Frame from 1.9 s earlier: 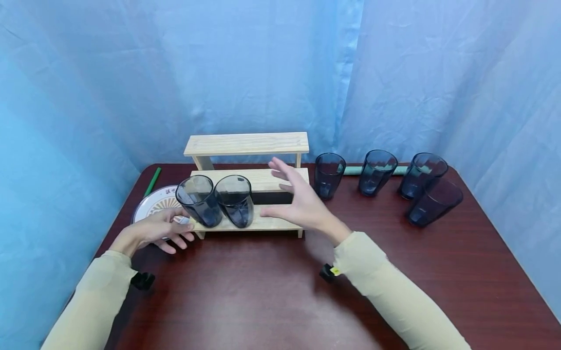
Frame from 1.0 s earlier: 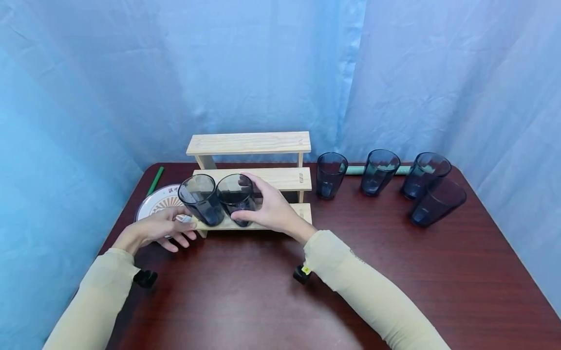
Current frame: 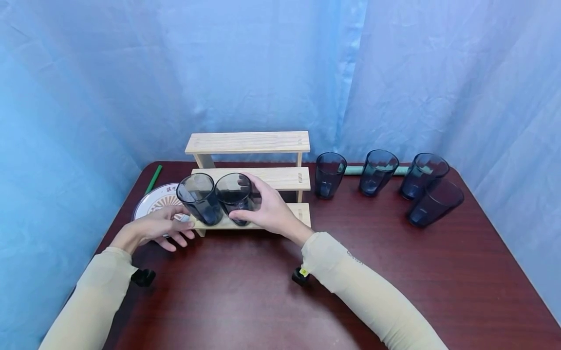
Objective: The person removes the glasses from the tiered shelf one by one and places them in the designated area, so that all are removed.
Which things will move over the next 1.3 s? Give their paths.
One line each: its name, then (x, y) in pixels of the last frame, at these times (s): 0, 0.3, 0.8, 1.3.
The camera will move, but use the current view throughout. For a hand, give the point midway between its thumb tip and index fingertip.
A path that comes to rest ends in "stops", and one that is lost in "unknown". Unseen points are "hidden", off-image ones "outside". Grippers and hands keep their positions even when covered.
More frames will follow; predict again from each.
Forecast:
dark translucent drinking glass: (235, 198) (235, 198) (241, 199) (278, 197)
right hand: (240, 193) (240, 192) (247, 193) (282, 192)

